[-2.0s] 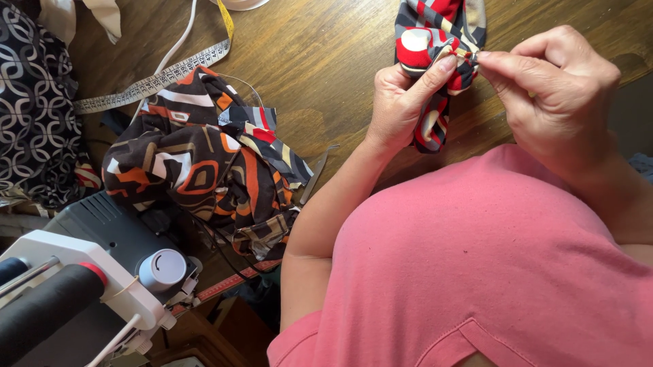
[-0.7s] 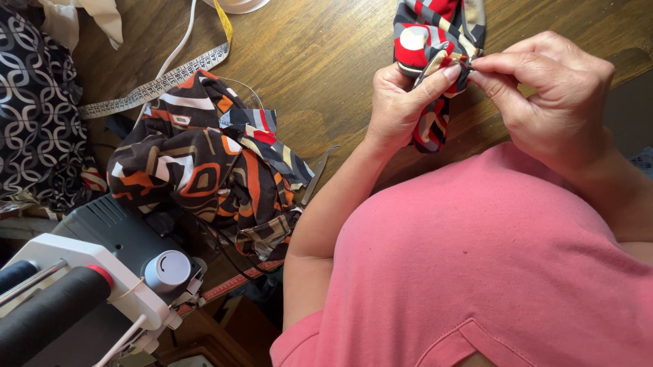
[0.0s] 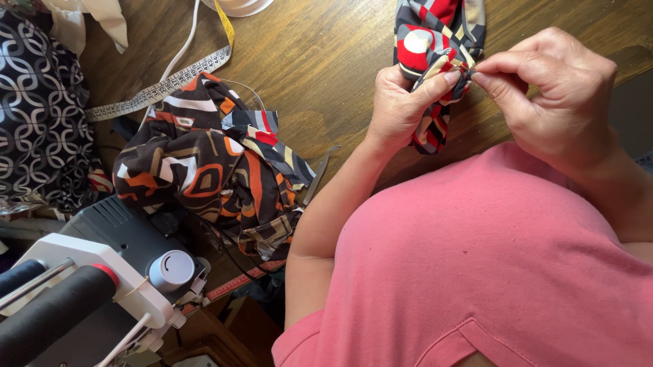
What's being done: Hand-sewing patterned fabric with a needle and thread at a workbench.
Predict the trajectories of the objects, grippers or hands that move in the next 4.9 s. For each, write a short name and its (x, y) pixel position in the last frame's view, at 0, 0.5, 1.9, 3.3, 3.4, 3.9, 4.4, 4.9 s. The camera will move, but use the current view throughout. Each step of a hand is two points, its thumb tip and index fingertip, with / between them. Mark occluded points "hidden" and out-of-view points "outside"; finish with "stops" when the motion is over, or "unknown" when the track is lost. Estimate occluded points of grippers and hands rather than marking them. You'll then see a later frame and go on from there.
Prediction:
sewing needle with orange thread: (469, 68) (472, 71) (465, 74) (467, 76) (466, 77) stops
right hand: (474, 63)/(481, 66) (479, 65)/(486, 69) (467, 70)/(479, 71) (465, 80)/(475, 76) (465, 80)/(475, 77) (467, 81)/(476, 76) (465, 82)/(475, 78) (463, 86)/(472, 83)

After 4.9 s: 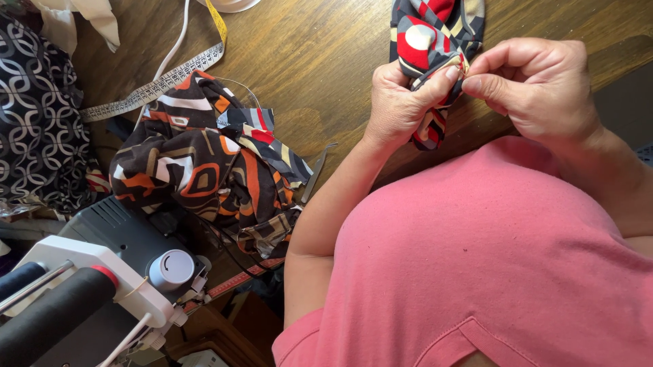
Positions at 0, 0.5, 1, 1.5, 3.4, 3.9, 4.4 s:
red, gray and cream patterned fabric band: (437, 53) (439, 52) (439, 53) (439, 53) (452, 56) (449, 58) (435, 56)
sewing needle with orange thread: (463, 74) (471, 88) (469, 79) (475, 72) hidden hidden hidden
left hand: (455, 74)/(448, 78) (464, 86)/(457, 79) (458, 76)/(460, 83) (465, 81)/(465, 84) (475, 101)/(451, 109) (472, 98)/(452, 94) (425, 61)/(438, 60)
right hand: (463, 80)/(472, 77) (472, 93)/(480, 86) (469, 86)/(478, 82) (468, 81)/(517, 51) unknown

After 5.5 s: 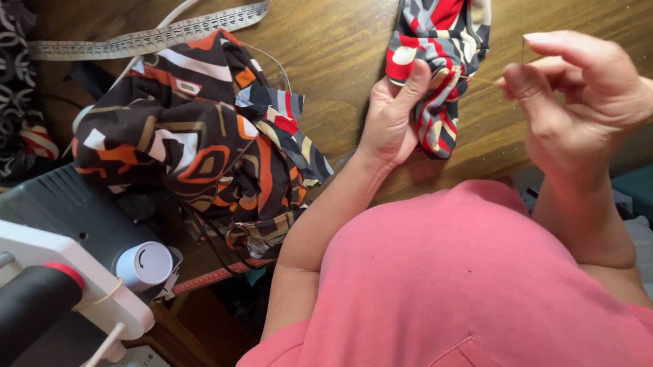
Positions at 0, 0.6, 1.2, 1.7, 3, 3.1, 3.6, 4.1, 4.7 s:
red, gray and cream patterned fabric band: (437, 63) (440, 56) (443, 58) (445, 52) (440, 50) (443, 54) (447, 64) stops
sewing needle with orange thread: (523, 51) (450, 85) (465, 80) (508, 50) (468, 51) (486, 40) (619, 50) (530, 89) (490, 101)
left hand: (422, 65)/(436, 58) (438, 69)/(443, 70) (441, 73)/(452, 86) (463, 83)/(424, 86) (467, 102)/(459, 99) (466, 104)/(463, 101) (465, 103)/(462, 105) (470, 98)/(470, 102) (467, 98)/(467, 99)
right hand: (512, 56)/(537, 44) (454, 76)/(463, 81) (458, 89)/(474, 74) (483, 80)/(501, 75) (477, 47)/(473, 44) (496, 36)/(494, 35) (596, 60)/(638, 30) (528, 90)/(538, 96) (502, 99)/(502, 97)

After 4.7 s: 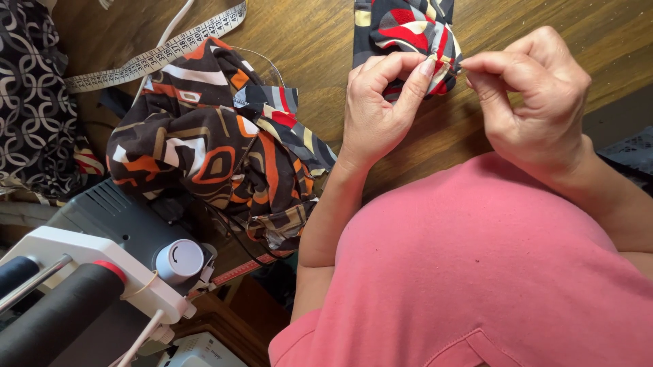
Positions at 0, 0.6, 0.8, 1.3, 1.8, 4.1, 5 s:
sewing needle with orange thread: (458, 67) (457, 68) (455, 68) (451, 69) (445, 70) hidden (456, 85)
left hand: (429, 68)/(431, 69) (431, 69)/(431, 73) (430, 69)/(431, 73) (430, 69)/(430, 71) (432, 74)/(437, 76) (442, 90)/(439, 92) (439, 82)/(438, 86)
right hand: (471, 63)/(469, 61) (471, 62)/(469, 64) (469, 62)/(467, 64) (461, 66)/(463, 66) (442, 74)/(462, 67) (534, 30)/(531, 29) (463, 90)/(464, 87)

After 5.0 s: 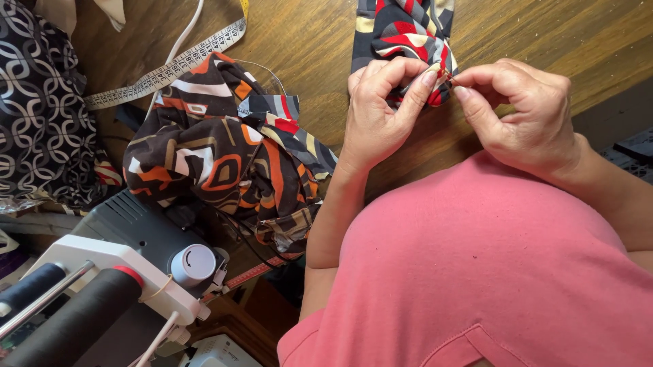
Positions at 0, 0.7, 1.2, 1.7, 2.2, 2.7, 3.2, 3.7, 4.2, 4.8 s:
sewing needle with orange thread: (450, 81) (448, 83) (532, 43) (497, 58) (462, 73) (451, 75) (454, 80) stops
right hand: (458, 85)/(458, 82) (457, 86)/(456, 83) (537, 42)/(551, 40) unknown

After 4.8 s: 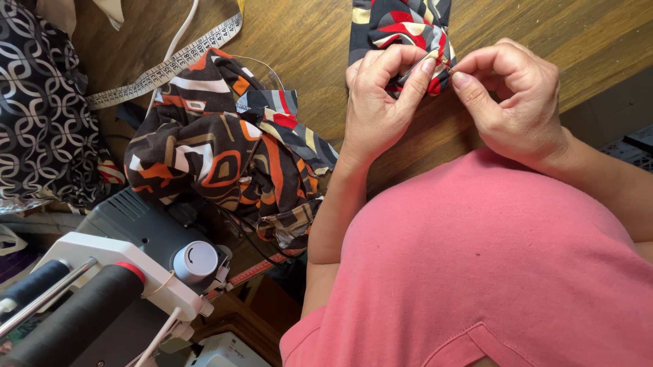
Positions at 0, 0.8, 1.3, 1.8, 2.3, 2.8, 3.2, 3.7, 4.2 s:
left hand: (430, 65)/(429, 67) (429, 66)/(429, 66) (433, 66)/(431, 65) (434, 65)/(430, 63) (434, 65)/(430, 63) (436, 66)/(432, 62) (438, 67)/(437, 64) (446, 72)/(445, 70) (447, 72)/(447, 64)
right hand: (456, 71)/(458, 71) (457, 72)/(460, 73) (449, 74)/(456, 72) (448, 77)/(451, 76) (449, 78)/(453, 75) (449, 74)/(450, 74) (450, 74)/(449, 76) (454, 74)/(453, 74) (440, 99)/(465, 67)

